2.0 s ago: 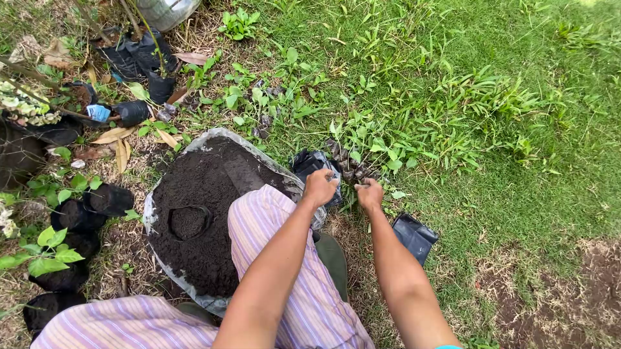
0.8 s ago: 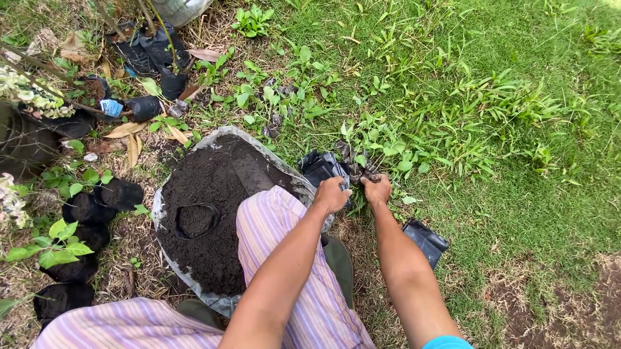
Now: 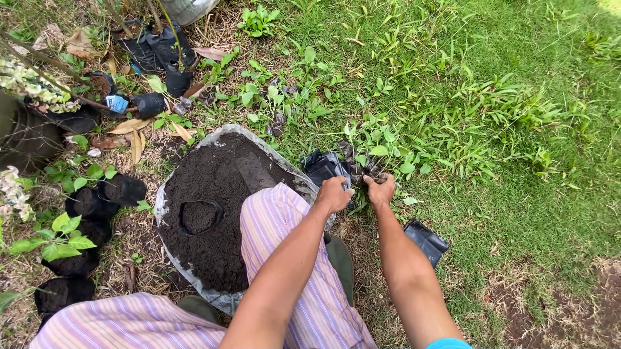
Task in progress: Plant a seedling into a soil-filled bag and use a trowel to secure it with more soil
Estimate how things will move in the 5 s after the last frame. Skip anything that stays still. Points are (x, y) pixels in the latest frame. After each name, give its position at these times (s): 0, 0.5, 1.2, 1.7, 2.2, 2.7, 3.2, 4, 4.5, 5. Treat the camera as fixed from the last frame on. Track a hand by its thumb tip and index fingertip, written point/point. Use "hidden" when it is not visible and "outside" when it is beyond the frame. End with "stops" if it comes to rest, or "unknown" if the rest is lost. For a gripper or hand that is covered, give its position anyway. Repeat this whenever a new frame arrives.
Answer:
green seedling with root ball: (380, 163) (388, 159) (308, 108) (217, 133) (177, 178) (172, 189) (178, 198) (183, 205) (186, 209) (187, 210)
left hand: (352, 192)/(345, 182) (342, 170)/(338, 169) (262, 142)/(262, 145) (208, 171)/(209, 170) (193, 200)/(193, 198) (183, 207)/(186, 205) (192, 207)/(191, 203) (201, 206)/(198, 209) (198, 215)/(183, 213) (202, 212)/(193, 211)
right hand: (365, 177)/(379, 178) (369, 169)/(378, 166) (295, 138)/(300, 125) (230, 167)/(233, 147) (202, 205)/(203, 187) (193, 217)/(195, 201) (198, 216)/(199, 200) (199, 205)/(205, 197) (198, 209)/(199, 200) (204, 205)/(206, 200)

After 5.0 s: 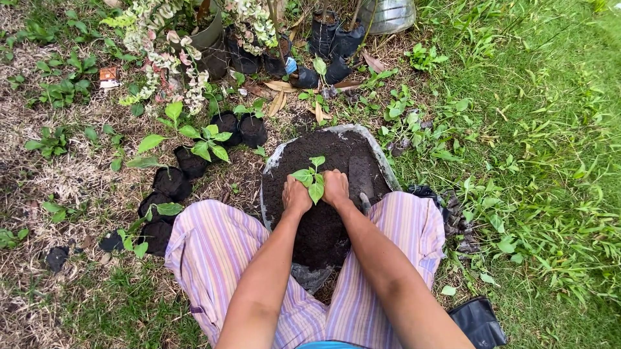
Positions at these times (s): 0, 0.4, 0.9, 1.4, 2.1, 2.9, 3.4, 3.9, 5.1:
flat-bladed metal trowel: (361, 182) (361, 182) (361, 182) (361, 182) (361, 182) (361, 182) (363, 183) (364, 181) (404, 201)
left hand: (313, 187)/(305, 182) (314, 189)/(307, 183) (315, 189)/(308, 184) (308, 182)/(304, 177) (305, 180)/(300, 178) (320, 212)/(310, 215) (333, 217)/(327, 211) (339, 217)/(334, 207) (345, 212)/(339, 202)
right hand: (318, 182)/(320, 180) (317, 183)/(318, 182) (317, 184)/(317, 181) (331, 182)/(327, 175) (334, 178)/(341, 173) (359, 201)/(370, 196) (369, 216)/(373, 211) (363, 208)/(372, 210) (414, 218)/(417, 212)

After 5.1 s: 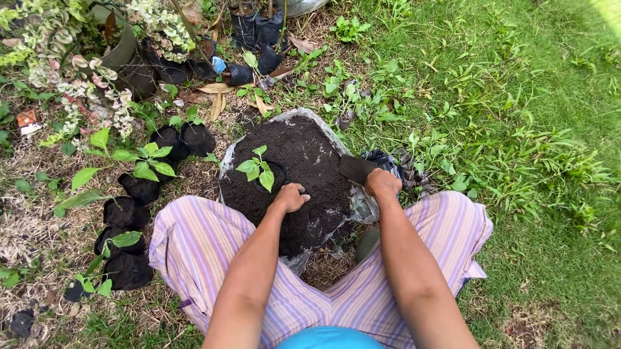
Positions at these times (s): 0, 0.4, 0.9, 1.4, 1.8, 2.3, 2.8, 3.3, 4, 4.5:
flat-bladed metal trowel: (362, 173) (357, 186) (335, 186) (326, 182) (321, 164) (301, 162) (294, 160) (295, 157) (325, 153) (321, 163)
left hand: (309, 197)/(302, 189) (304, 195)/(296, 194) (285, 199)/(274, 197) (260, 203)/(257, 200) (249, 178)/(248, 182) (253, 181)/(253, 183) (250, 181)/(250, 177) (251, 181)/(253, 180) (263, 181)/(255, 188) (269, 189)/(265, 192)
right hand: (376, 186)/(378, 180) (371, 191)/(376, 189) (341, 187)/(355, 182) (334, 185)/(346, 190) (331, 173)/(338, 165) (317, 174)/(322, 162) (313, 176)/(315, 159) (321, 174)/(319, 156) (341, 172)/(339, 159) (335, 181)/(336, 165)

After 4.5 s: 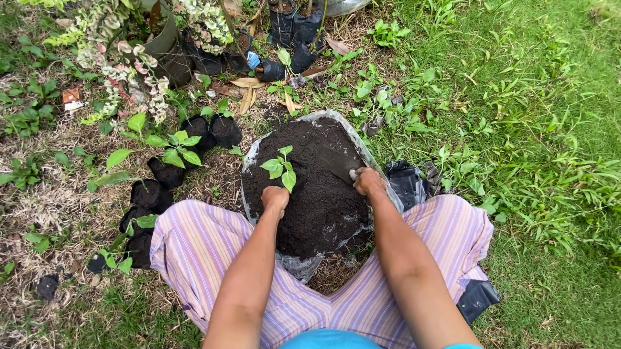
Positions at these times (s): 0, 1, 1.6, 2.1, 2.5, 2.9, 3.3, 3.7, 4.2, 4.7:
flat-bladed metal trowel: (343, 168) (337, 181) (338, 166) (322, 162) (320, 160) (317, 158) (322, 161) (322, 159) (314, 158) (323, 153)
left hand: (288, 188)/(285, 191) (282, 187)/(280, 190) (275, 184)/(275, 190) stops
right hand: (355, 187)/(357, 171) (353, 182)/(352, 184) (350, 176)/(354, 169) (340, 180)/(344, 163) (340, 182)/(339, 161) (339, 178)/(337, 160) (344, 179)/(344, 161) (346, 177)/(343, 162) (336, 179)/(336, 162) (341, 174)/(343, 159)

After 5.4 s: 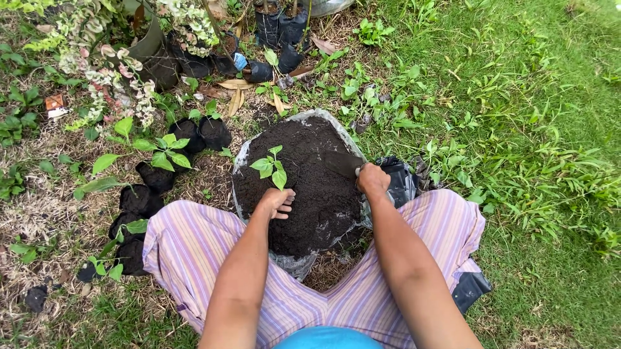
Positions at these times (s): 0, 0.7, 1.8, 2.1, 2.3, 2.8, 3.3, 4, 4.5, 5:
flat-bladed metal trowel: (347, 166) (336, 181) (321, 159) (307, 157) (306, 155) (307, 153) (319, 159) (318, 168) (335, 154) (333, 167)
left hand: (294, 193)/(293, 199) (273, 195)/(272, 200) (268, 181)/(266, 187) (268, 181)/(268, 187) (267, 181)/(269, 187) (266, 186)/(269, 186) (264, 174)/(263, 169) (272, 181)/(266, 179) (268, 181)/(266, 178) (271, 175)/(266, 174)
right hand: (360, 174)/(366, 173) (347, 182)/(348, 176) (334, 171)/(338, 160) (324, 175)/(327, 158) (328, 175)/(326, 156) (335, 167)/(328, 154) (340, 171)/(341, 159) (339, 176)/(340, 165) (346, 171)/(352, 157) (337, 187)/(341, 174)

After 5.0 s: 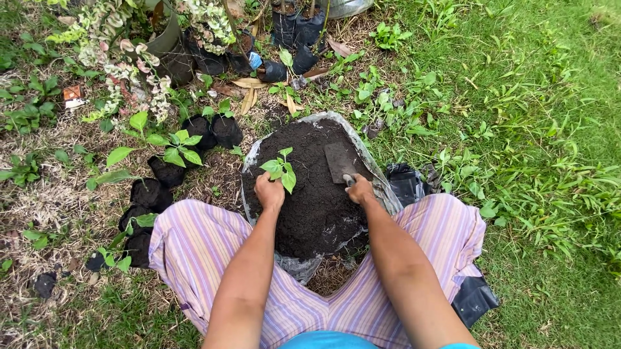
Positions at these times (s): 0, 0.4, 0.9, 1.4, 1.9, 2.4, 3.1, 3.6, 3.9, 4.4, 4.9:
left hand: (281, 174)/(276, 173) (281, 180)/(277, 174) (287, 178)/(280, 174) (292, 176)/(283, 168) (291, 174)/(282, 167) (284, 182)/(282, 176) (284, 181)/(283, 170) (289, 185)/(287, 164) (288, 187)/(289, 165) (286, 187)/(284, 178) (286, 192)/(284, 180)
right hand: (346, 189)/(350, 176) (347, 196)/(349, 180) (300, 184)/(303, 171) (294, 184)/(303, 164) (297, 181)/(302, 162) (298, 186)/(295, 170) (296, 187)/(294, 172) (296, 183)/(294, 164) (295, 183)/(294, 166) (298, 191)/(297, 175) (298, 201)/(291, 185)

